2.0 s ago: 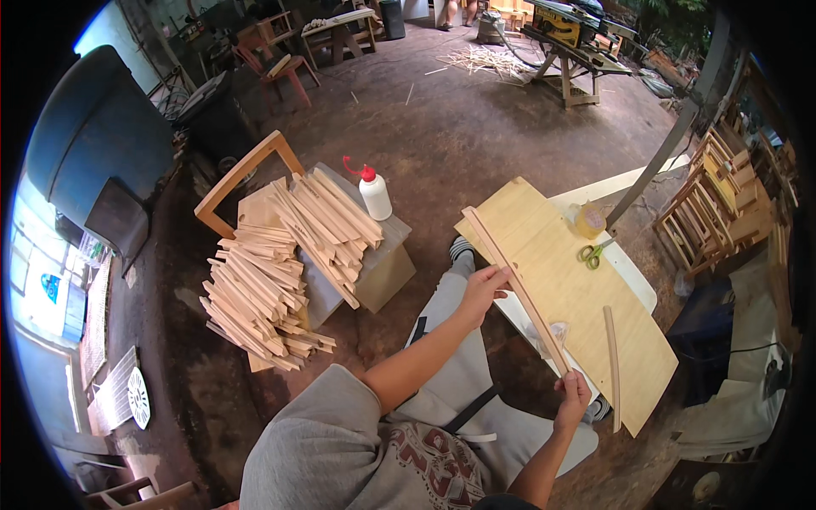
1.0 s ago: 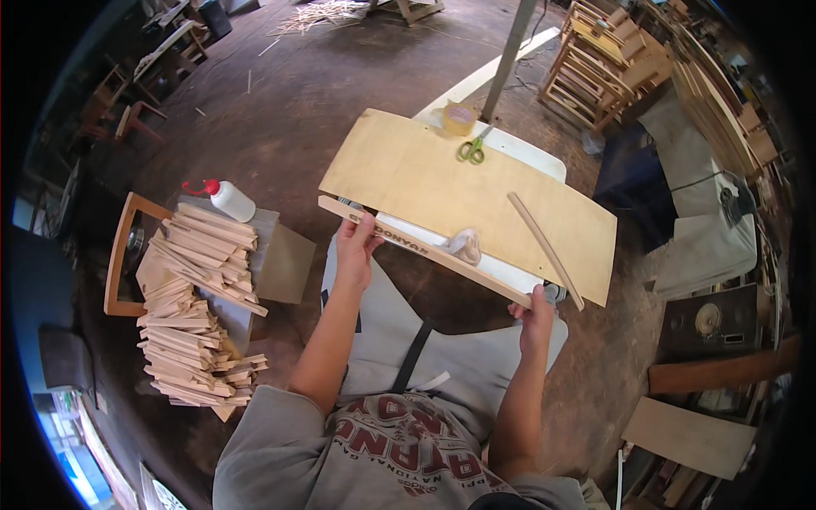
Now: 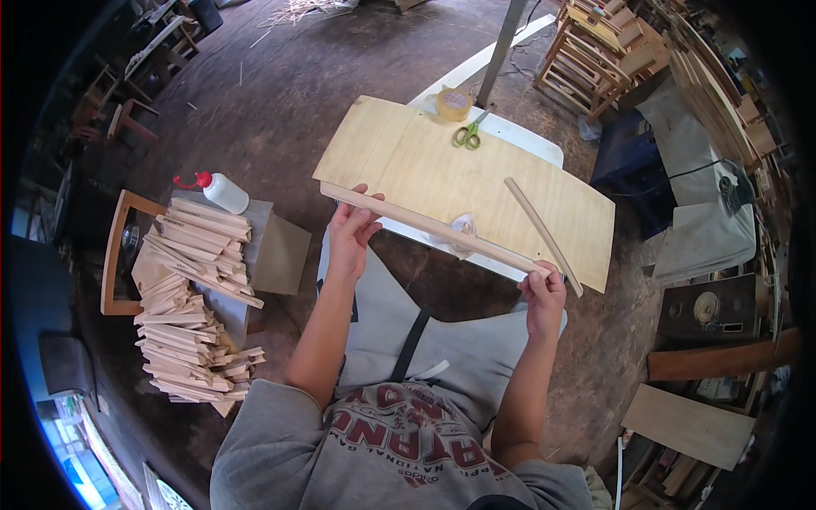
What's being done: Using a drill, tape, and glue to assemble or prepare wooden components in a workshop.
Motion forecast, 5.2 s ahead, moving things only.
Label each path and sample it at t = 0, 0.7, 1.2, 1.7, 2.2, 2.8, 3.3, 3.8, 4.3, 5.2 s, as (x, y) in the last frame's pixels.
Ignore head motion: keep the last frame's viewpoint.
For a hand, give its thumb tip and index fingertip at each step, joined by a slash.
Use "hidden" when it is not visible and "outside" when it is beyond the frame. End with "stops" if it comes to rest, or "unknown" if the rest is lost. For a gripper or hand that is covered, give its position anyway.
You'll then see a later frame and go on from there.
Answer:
long wooden strip with printed lettering: (436, 228) (404, 230) (394, 230) (408, 219) (418, 203) (476, 165) stops
long plain wooden strip: (544, 235) (544, 235) (544, 235) (537, 241) (540, 225) (480, 157) stops
left hand: (364, 210)/(362, 188) (359, 215)/(358, 199) (369, 213)/(375, 218) (370, 204)/(379, 202) (395, 192)/(403, 193) (418, 170)/(423, 171) (220, 317)/(215, 310) (213, 345)/(210, 319) (178, 298)/(170, 284) (180, 276)/(172, 266)
right hand: (533, 271)/(534, 265) (502, 276)/(508, 264) (493, 262)/(487, 260) (546, 255)/(545, 251) (552, 240)/(552, 227) (485, 184)/(482, 172) (450, 216)/(448, 210) (459, 219)/(458, 213) (508, 237)/(509, 230) (498, 234)/(497, 229)

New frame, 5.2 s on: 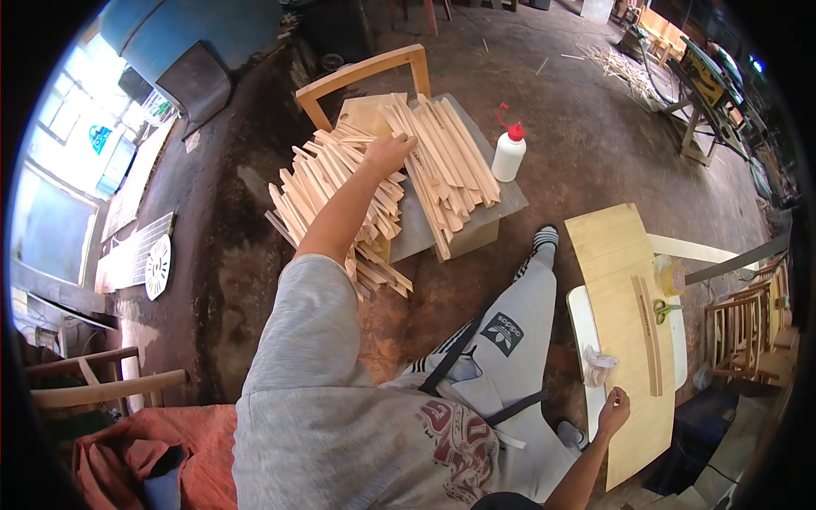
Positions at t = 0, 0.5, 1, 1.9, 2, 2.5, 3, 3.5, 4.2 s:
long wooden strip with printed lettering: (648, 335) (648, 335) (648, 335) (648, 335) (648, 335) (650, 332) (654, 332) (662, 324) (662, 324)
bunch of short wooden strips: (398, 125) (556, 143) (652, 365) (670, 364) (666, 363) (684, 346) stops
roll of clear packing tape: (671, 277) (671, 277) (671, 277) (671, 277) (671, 277) (671, 277) (671, 277) (673, 281) (647, 306)
left hand: (405, 158)/(409, 143) (517, 105)/(521, 92) (641, 329)/(631, 332) (629, 316)/(639, 306) (628, 316)/(638, 306) (630, 312)/(637, 305) (627, 313)/(634, 304) (641, 289)/(643, 282) (654, 282)/(651, 283)
right hand: (615, 392)/(617, 389) (619, 381)/(625, 374) (616, 387)/(629, 376) (661, 389)/(666, 381) (658, 386)/(663, 379) (650, 334)/(657, 323) (650, 348)/(657, 334) (662, 283)/(671, 283) (644, 313)/(644, 313)

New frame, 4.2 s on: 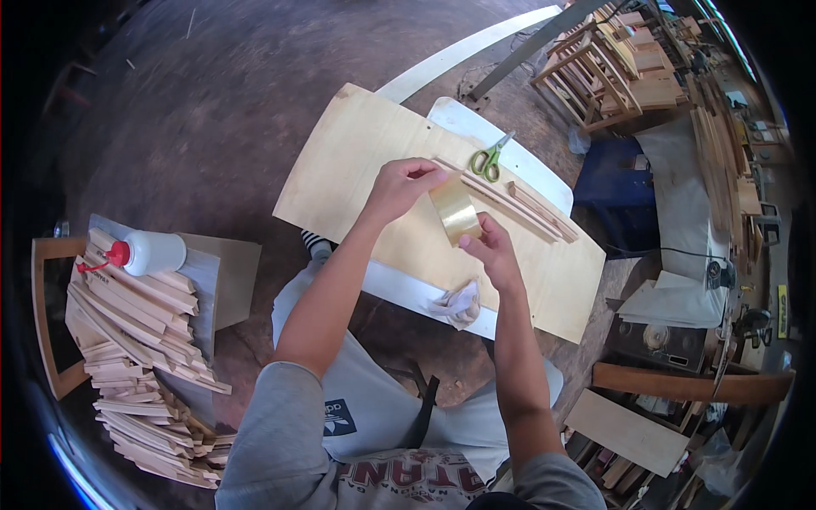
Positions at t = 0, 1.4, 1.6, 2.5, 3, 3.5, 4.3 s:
roll of clear packing tape: (456, 213) (395, 214) (391, 213) (472, 211) (464, 206) stops
green-handled scissors: (492, 154) (492, 154) (492, 154) (492, 154) (493, 151) (508, 207) (524, 283)
left hand: (442, 175)/(439, 173) (394, 147)/(388, 156) (401, 150)/(395, 159) (402, 164)/(399, 170) (416, 163)/(416, 173) (420, 167)/(421, 174) (409, 162)/(411, 169)
right hand: (458, 233)/(459, 226) (435, 246)/(440, 248) (393, 245)/(406, 228) (485, 230)/(475, 216) (483, 163)/(496, 169) (516, 230)/(514, 232) (516, 304)/(530, 296)

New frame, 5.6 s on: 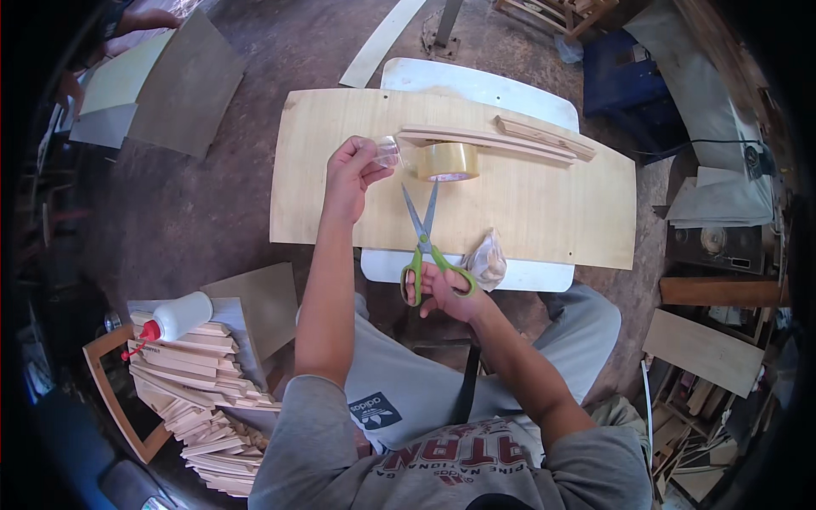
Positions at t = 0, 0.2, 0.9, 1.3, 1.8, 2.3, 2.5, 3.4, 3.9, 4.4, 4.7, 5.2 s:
roll of clear packing tape: (449, 162) (449, 162) (449, 162) (449, 162) (449, 162) (449, 162) (449, 162) (449, 162) (449, 162) (451, 177) (483, 202) (544, 231)
green-handled scissors: (425, 245) (424, 221) (420, 212) (426, 251) (418, 222) (415, 206) (413, 205) (435, 255) (442, 228) stops
scrap of clear tape: hidden hidden hidden hidden hidden hidden hidden (377, 152) (374, 154) (387, 156) (343, 136) (291, 171)
left hand: (370, 142)/(373, 149) (372, 142)/(377, 149) (375, 144)/(380, 151) (366, 141)/(370, 147) (364, 140)/(370, 147) (365, 140)/(369, 149) (364, 140)/(367, 149) (360, 138)/(365, 145) (357, 138)/(363, 144) (362, 137)/(366, 145) (323, 131)/(325, 132) (267, 173)/(267, 167)
right hand: (451, 272)/(411, 281) (449, 243)/(409, 257) (449, 231)/(409, 249) (441, 278)/(417, 280) (451, 248)/(408, 263) (449, 237)/(403, 245) (446, 236)/(403, 244) (447, 287)/(453, 265) (445, 192)/(447, 152) (446, 196)/(443, 160) (476, 222)/(476, 187) (534, 244)/(543, 212)

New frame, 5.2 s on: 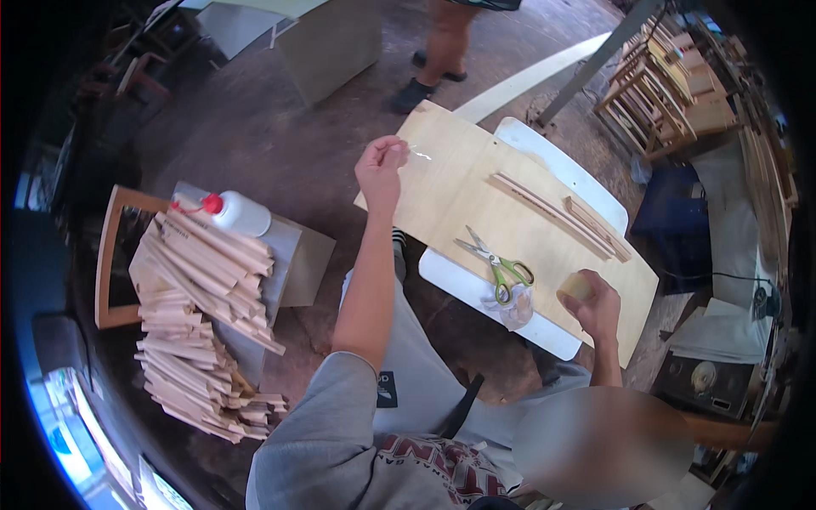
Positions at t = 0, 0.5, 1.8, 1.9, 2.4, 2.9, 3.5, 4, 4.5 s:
roll of clear packing tape: (576, 291) (582, 323) (569, 353) (568, 354) (562, 357) (550, 324) (601, 281) (627, 314) (634, 321)
scrap of clear tape: (414, 154) (326, 273) hidden hidden hidden hidden hidden hidden hidden
left hand: (396, 145)/(397, 140) (297, 271)/(319, 288) (557, 359)/(546, 312) (566, 357)/(555, 308) (551, 337)/(539, 326) (519, 292)/(512, 293) (424, 185)/(420, 188) (388, 176)/(385, 179) (361, 174)/(358, 175)
right hand: (566, 297)/(581, 276) (573, 320)/(588, 296) (561, 352)/(575, 332) (562, 355)/(572, 342) (560, 357)/(572, 339) (545, 334)/(558, 303) (594, 286)/(607, 272) (631, 319)/(634, 311) (630, 325)/(634, 317)

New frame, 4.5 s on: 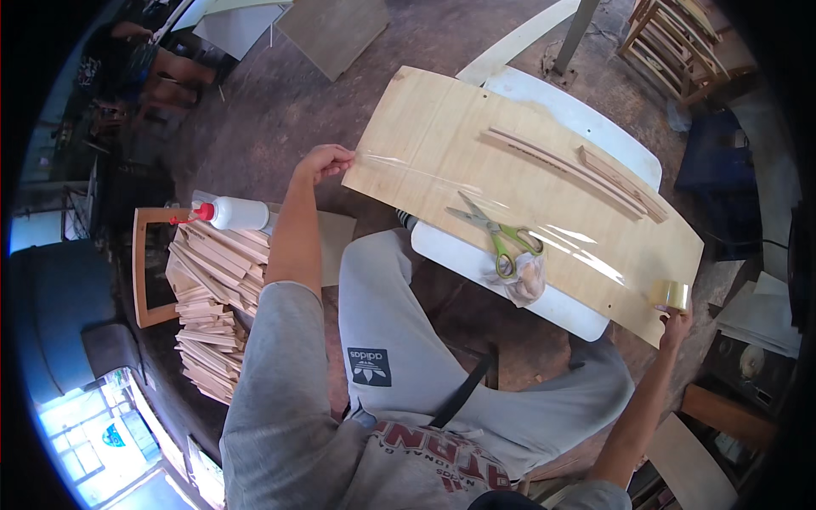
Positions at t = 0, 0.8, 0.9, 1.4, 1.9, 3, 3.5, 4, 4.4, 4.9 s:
roll of clear packing tape: (671, 296) (653, 290) (653, 290) (653, 290) (653, 290) (646, 282) (660, 321) (667, 325) (673, 327) (674, 328)
crumpled white rag: (522, 278) (522, 278) (522, 278) (518, 293) (537, 301) (514, 98) stops
left hand: (350, 155)/(349, 156) (349, 155)/(350, 156) (349, 155)/(349, 157) (350, 154)/(348, 154) (353, 154)/(349, 156) (344, 158)/(344, 156) (342, 155)/(341, 155) (356, 161)/(362, 159) (353, 167)/(367, 159) (354, 163)/(369, 162)
right hand: (669, 299)/(674, 289) (651, 314)/(663, 308) (569, 291)/(581, 278) (510, 296)/(516, 280) (547, 297)/(547, 284) (631, 277)/(630, 246) (669, 332)/(677, 315) (682, 337)/(693, 323) stops

